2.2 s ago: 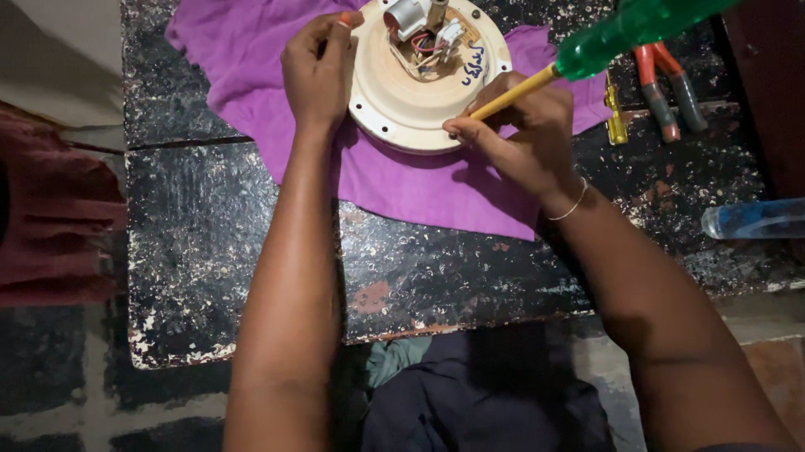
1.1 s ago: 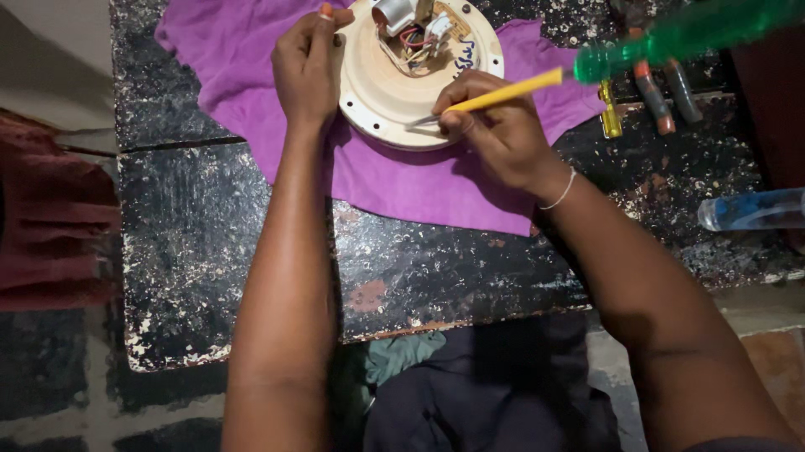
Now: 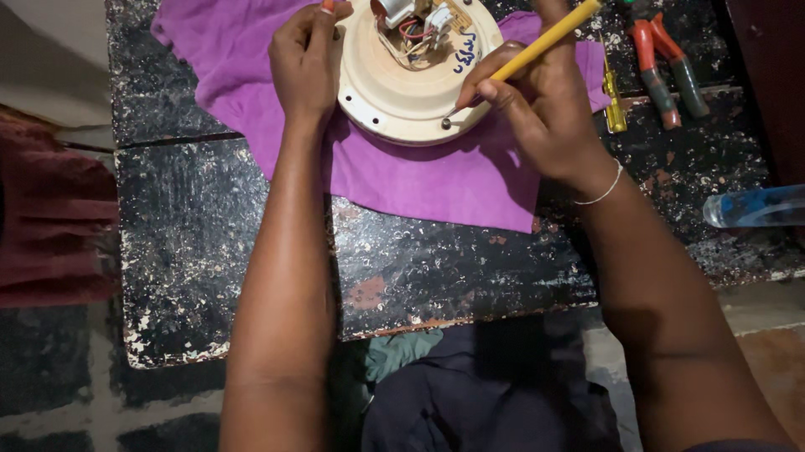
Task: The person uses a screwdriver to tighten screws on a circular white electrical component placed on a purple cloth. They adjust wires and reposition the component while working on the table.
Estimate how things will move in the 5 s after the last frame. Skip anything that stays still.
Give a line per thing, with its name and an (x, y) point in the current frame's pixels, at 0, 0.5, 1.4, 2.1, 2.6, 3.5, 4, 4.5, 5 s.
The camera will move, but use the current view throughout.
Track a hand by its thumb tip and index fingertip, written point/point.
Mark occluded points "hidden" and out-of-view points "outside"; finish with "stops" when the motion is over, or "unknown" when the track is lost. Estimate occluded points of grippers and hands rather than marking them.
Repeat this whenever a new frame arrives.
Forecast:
screwdriver with green handle and yellow shaft: (560, 30) (553, 28) (548, 28) (525, 39) (543, 16) (525, 17) (524, 26) (526, 19) (532, 16)
right hand: (483, 77)/outside (479, 81)/outside (465, 83)/(492, 57) (457, 95)/(462, 80) (463, 83)/(466, 69) (457, 92)/(453, 71) (452, 102)/(461, 92) (484, 80)/(461, 54) (471, 79)/(474, 75)

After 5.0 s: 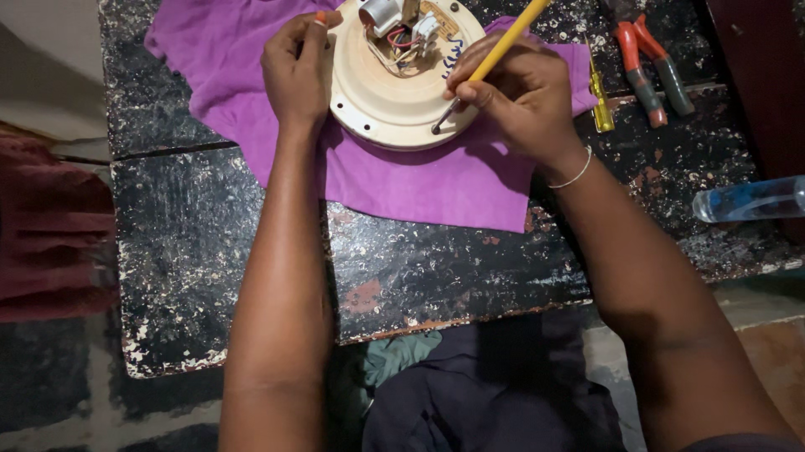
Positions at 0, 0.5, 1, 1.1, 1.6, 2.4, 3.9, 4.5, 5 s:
screwdriver with green handle and yellow shaft: (518, 26) (536, 29) (537, 36) (536, 36) (517, 27) (520, 36) (530, 35) (550, 36) (546, 41)
right hand: (461, 88)/(463, 84) (466, 85)/(479, 70) (462, 94)/(474, 75) (461, 94)/(473, 75) (468, 88)/(460, 57) (452, 104)/(455, 92) (464, 90)/(468, 82) stops

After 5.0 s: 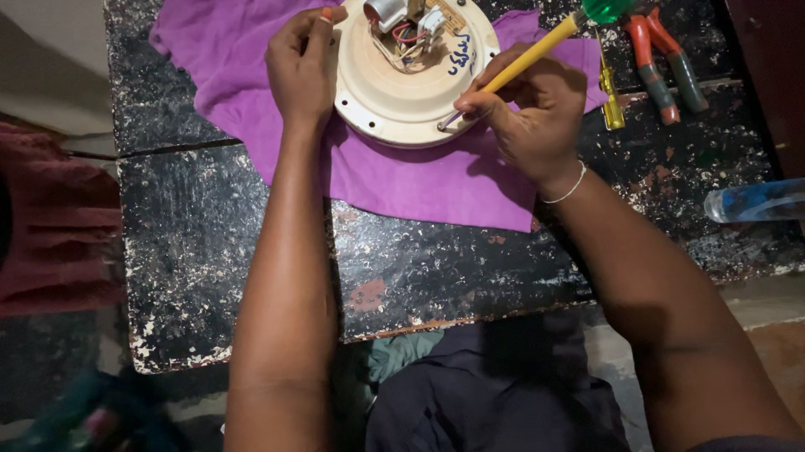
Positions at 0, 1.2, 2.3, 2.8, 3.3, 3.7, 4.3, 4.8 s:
screwdriver with green handle and yellow shaft: (553, 38) (508, 33) (502, 25) (511, 49) (517, 33) (508, 26) (530, 24) (497, 21)
right hand: (465, 90)/(478, 78) (468, 98)/(457, 71) (469, 86)/(455, 59) (453, 107)/(463, 83) (451, 104)/(461, 85) (463, 95)/(452, 78) (459, 102)/(452, 92) (437, 92)/(454, 84)

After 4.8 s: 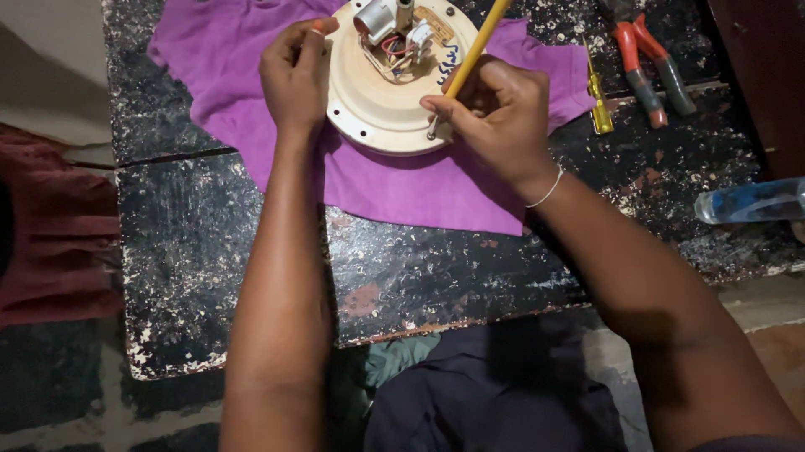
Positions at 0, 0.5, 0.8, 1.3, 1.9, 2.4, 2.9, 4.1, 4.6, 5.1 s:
screwdriver with green handle and yellow shaft: (485, 30) (487, 32) (482, 36) (494, 28) (487, 35) (516, 32) (501, 33) (499, 34) (490, 38) (506, 32)
right hand: (428, 100)/(445, 92) (451, 94)/(440, 78) (452, 93)/(449, 74) (444, 95)/(456, 81) (441, 99)/(453, 85) (457, 87)/(469, 75) (449, 100)/(459, 78) (447, 101)/(455, 74) (449, 108)/(448, 86) (443, 100)/(455, 95)

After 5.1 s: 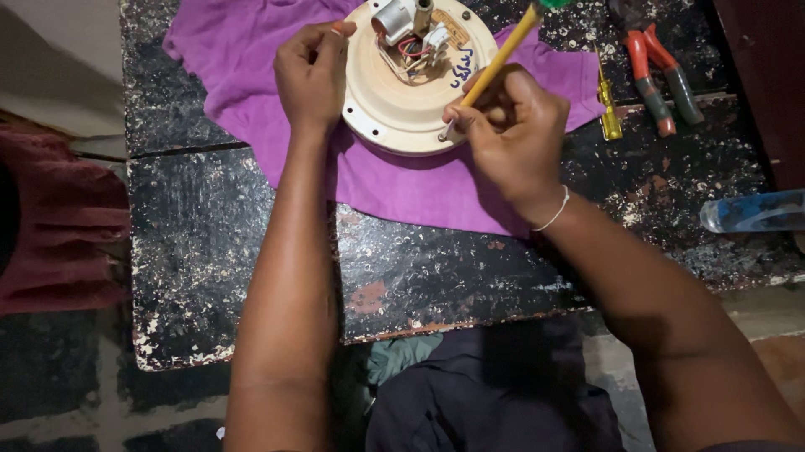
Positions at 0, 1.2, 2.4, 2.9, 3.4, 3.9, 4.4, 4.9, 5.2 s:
screwdriver with green handle and yellow shaft: (518, 35) (548, 9) outside outside (611, 31) (571, 45) (543, 55) (539, 57) (534, 58)
round white fan motor housing: (419, 75) (418, 70) (418, 79) (422, 70) (430, 79) (437, 75) (428, 76) stops
left hand: (333, 29)/(346, 27) (329, 18)/(346, 25) (326, 25)/(350, 25) (295, 15)/(314, 25) (304, 18)/(334, 40) (340, 27)/(343, 47) (346, 24)/(355, 31) stops
right hand: (454, 101)/(466, 96) (457, 94)/(466, 80) (608, 24)/(577, 39) (581, 51)/(550, 58) (542, 80)/(525, 74) (529, 87)/(509, 65) (505, 95)/(488, 69) (503, 95)/(485, 71) (498, 97)/(482, 74)

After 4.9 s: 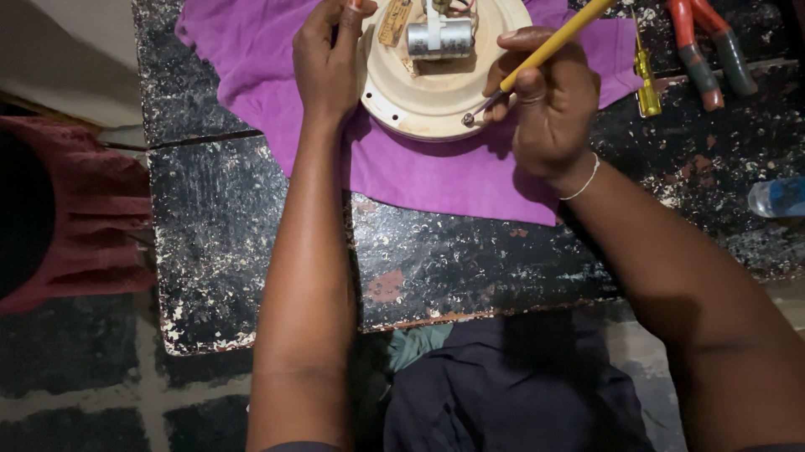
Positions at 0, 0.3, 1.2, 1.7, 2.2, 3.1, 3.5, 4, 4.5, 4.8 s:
screwdriver with green handle and yellow shaft: (569, 29) (563, 30) (562, 51) (589, 32) (583, 33) (561, 30) (539, 29) (539, 29) (526, 28) (515, 30)
right hand: (526, 74)/(507, 48) (520, 77)/(503, 51) (473, 95)/(477, 78) (518, 72)/(518, 53) (502, 80)/(497, 65) (499, 75)/(492, 58) (493, 70)/(491, 42) (482, 83)/(496, 42) (482, 77)/(487, 39) (475, 87)/(494, 56)

